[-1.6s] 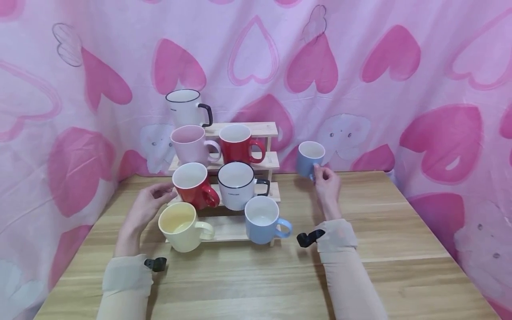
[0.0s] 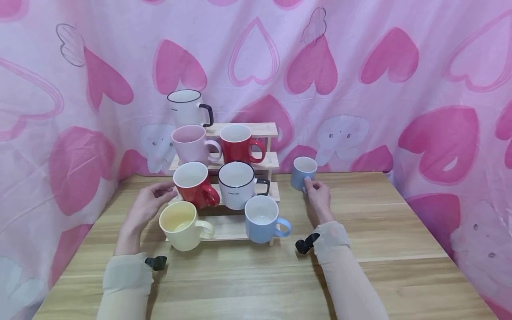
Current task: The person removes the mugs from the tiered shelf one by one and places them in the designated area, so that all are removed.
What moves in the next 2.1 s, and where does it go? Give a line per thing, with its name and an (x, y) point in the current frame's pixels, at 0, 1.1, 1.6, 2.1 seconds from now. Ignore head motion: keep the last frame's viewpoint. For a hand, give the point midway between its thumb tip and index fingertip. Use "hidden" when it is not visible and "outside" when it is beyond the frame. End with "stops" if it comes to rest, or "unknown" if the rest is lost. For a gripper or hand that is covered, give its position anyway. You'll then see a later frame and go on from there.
right hand: (308, 182) (309, 148) (276, 129) (241, 117)

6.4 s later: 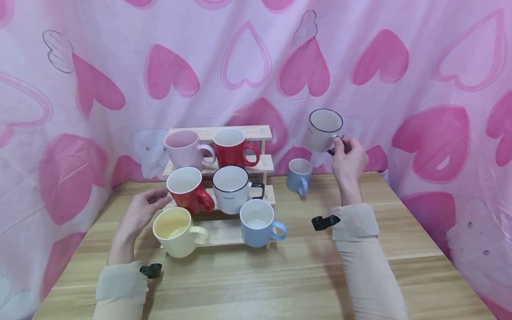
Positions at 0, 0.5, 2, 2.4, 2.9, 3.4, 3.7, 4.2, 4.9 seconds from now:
white mug with black rim and handle: (323, 130) (335, 148) (324, 175) stops
right hand: (340, 139) (349, 158) (333, 182) (331, 182) (333, 177) (328, 167) (318, 160) (282, 152) (256, 147)

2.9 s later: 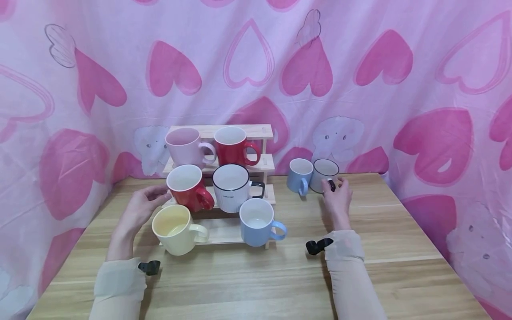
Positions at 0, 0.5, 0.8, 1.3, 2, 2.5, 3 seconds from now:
right hand: (334, 178) (329, 168) (319, 161) (283, 151) (257, 146) (249, 148) (248, 150)

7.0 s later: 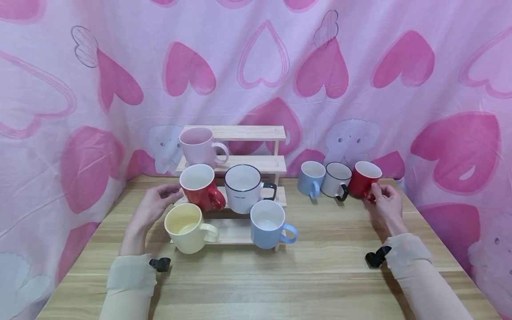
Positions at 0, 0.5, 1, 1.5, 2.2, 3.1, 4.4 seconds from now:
right hand: (376, 187) (371, 188) (371, 188) (379, 176) (311, 151) (232, 142) (218, 150)

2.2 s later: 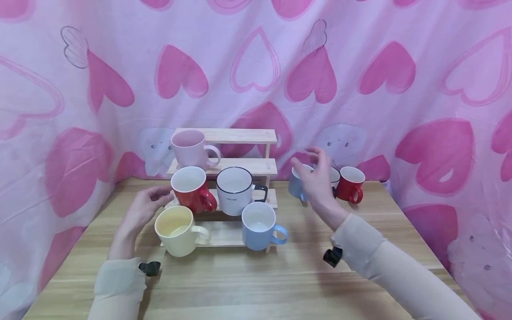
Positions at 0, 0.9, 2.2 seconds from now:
right hand: (301, 153) (224, 145) (210, 152)

